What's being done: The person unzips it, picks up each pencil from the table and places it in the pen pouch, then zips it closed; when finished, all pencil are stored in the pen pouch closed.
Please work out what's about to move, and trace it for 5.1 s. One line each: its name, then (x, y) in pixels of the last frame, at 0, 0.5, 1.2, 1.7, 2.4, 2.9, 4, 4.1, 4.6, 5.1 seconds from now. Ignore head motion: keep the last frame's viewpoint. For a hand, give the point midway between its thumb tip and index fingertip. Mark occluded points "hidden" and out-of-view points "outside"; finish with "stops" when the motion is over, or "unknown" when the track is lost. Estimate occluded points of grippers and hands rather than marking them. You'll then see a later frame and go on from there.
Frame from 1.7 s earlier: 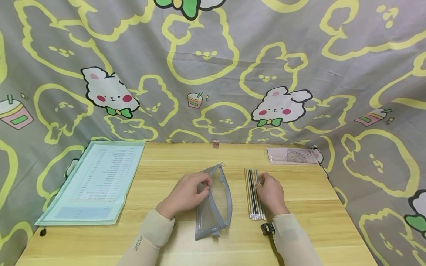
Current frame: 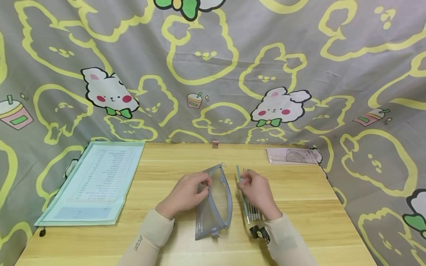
teal pencil: (243, 194) (233, 197) (225, 198) (221, 201) (217, 204) hidden hidden hidden hidden hidden
right hand: (240, 182) (229, 187) (221, 187) (218, 188) (212, 189) (212, 190) (257, 184) (257, 183) (258, 183) (259, 186)

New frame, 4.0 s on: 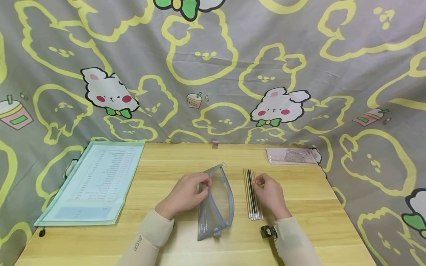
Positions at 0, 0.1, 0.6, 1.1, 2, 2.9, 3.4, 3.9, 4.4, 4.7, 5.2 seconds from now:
yellow pencil: (258, 194) (258, 194) (258, 194) (258, 194) (260, 196) (237, 196) (227, 197) (221, 199) (215, 203) hidden hidden
right hand: (256, 183) (256, 183) (257, 183) (259, 185) (260, 193) (239, 191) (227, 193) (220, 192) (212, 193) (211, 193) (226, 191)

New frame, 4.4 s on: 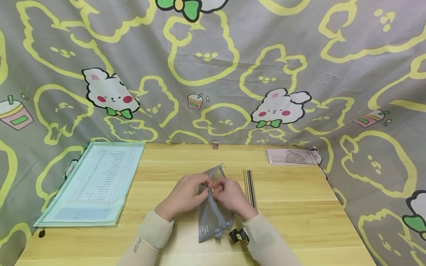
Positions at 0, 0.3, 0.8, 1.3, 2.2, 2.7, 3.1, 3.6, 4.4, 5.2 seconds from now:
pale yellow-green pencil: (254, 193) (254, 193) (254, 193) (254, 193) (254, 193) (254, 193) (256, 196) (258, 197) (240, 198) (226, 200)
right hand: (213, 194) (212, 194) (227, 192) (251, 182) (254, 181) (256, 183) (256, 185) (256, 189) (238, 185) (224, 189)

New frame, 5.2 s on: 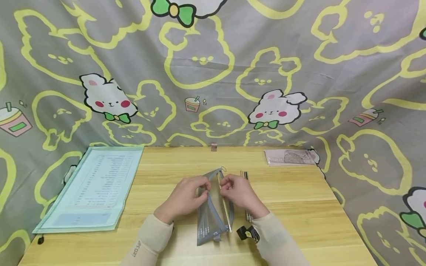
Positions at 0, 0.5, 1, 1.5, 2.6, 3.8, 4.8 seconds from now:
pale yellow-green pencil: (224, 202) (221, 203) (219, 205) (217, 207) hidden hidden hidden
right hand: (222, 191) (219, 189) (216, 190) (213, 191) (241, 189) (251, 186) (250, 192)

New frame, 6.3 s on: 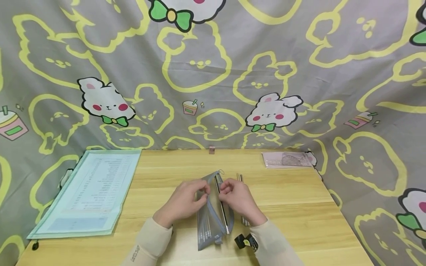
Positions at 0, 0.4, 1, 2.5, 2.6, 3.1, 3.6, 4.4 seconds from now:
dark striped pencil: (244, 198) (244, 198) (244, 198) (244, 198) (244, 198) (246, 201) (239, 199) (223, 205)
right hand: (221, 195) (218, 194) (213, 196) (244, 183) (244, 184) (244, 191) (238, 189) (221, 195)

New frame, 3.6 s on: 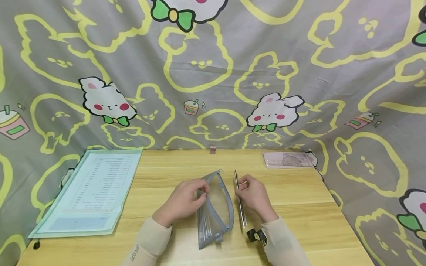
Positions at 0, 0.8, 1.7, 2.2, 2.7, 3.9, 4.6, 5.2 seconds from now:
dark striped pencil: (240, 199) (224, 205) (219, 208) hidden hidden hidden hidden hidden
right hand: (239, 189) (222, 195) (216, 193) (233, 189) (242, 184) (242, 192) (243, 194) (245, 197)

